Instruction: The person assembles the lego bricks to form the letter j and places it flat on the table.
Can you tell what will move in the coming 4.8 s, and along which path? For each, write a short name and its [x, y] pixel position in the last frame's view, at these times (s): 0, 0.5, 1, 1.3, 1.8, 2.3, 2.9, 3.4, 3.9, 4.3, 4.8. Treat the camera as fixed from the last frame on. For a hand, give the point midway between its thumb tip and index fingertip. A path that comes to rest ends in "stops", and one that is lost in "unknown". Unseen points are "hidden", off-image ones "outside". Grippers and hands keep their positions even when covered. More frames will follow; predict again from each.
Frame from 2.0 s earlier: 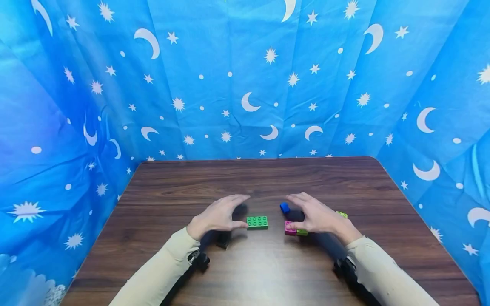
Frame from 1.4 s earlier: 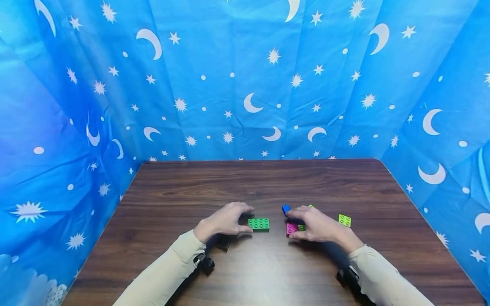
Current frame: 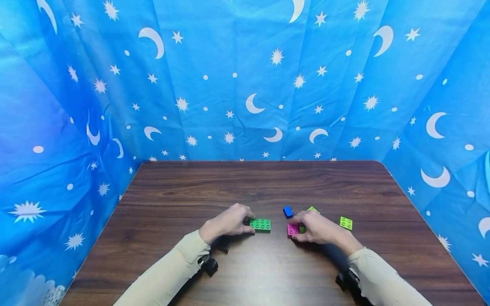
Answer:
pink square lego brick: [292, 230] [293, 229] [292, 229] [291, 227] [285, 222] [278, 219] [273, 220] stops
right hand: [293, 230] [294, 230] [292, 229] [292, 228] [286, 222] [279, 220] [273, 221] stops

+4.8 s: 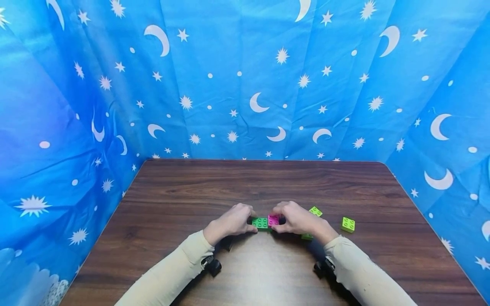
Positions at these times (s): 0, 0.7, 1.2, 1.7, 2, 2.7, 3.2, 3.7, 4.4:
left hand: [261, 224] [258, 221] [252, 221] [245, 224] [243, 228] [238, 237] [235, 242] [236, 241] [236, 235]

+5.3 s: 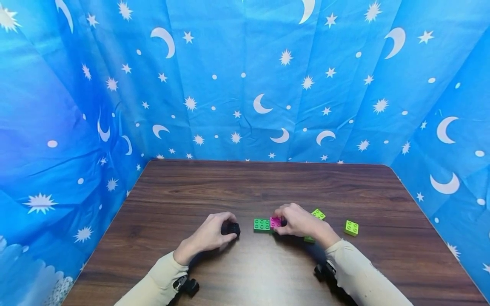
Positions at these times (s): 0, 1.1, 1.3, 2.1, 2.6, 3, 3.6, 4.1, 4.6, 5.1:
black lego brick: [233, 229] [246, 220] [248, 219] [252, 221] stops
left hand: [240, 229] [255, 219] [256, 217] [260, 219] [262, 220] stops

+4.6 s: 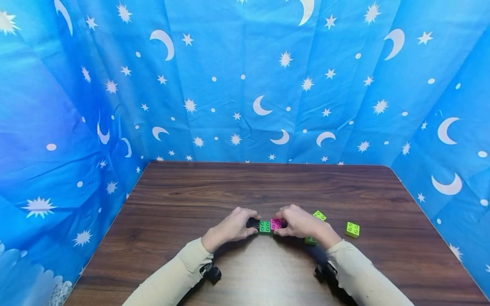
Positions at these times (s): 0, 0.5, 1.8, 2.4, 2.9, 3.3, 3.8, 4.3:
right hand: [277, 226] [276, 226] [291, 213] [299, 209] [307, 208] [313, 210] [316, 212] [318, 213]

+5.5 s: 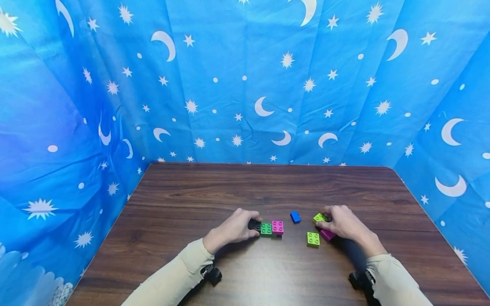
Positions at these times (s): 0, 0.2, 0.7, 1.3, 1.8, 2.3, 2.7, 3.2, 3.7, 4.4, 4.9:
lime green square lego brick: [320, 218] [320, 218] [320, 219] [319, 219] [316, 216] [311, 215] [306, 216] [302, 215] [298, 214] [294, 215] [291, 217]
right hand: [321, 220] [321, 219] [320, 219] [320, 218] [318, 215] [312, 214] [306, 216] [302, 215] [299, 214] [294, 215] [291, 217]

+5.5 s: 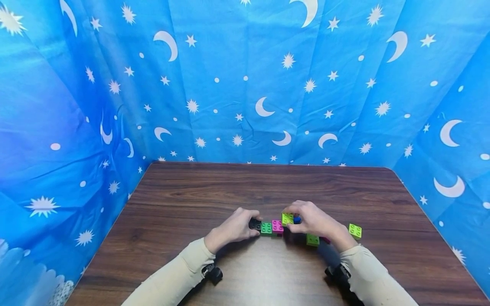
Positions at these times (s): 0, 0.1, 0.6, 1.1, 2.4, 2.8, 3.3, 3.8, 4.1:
lime green square lego brick: [288, 218] [287, 219] [284, 220] [282, 221] [279, 222] stops
right hand: [287, 220] [287, 220] [283, 220] [281, 221] [279, 222] stops

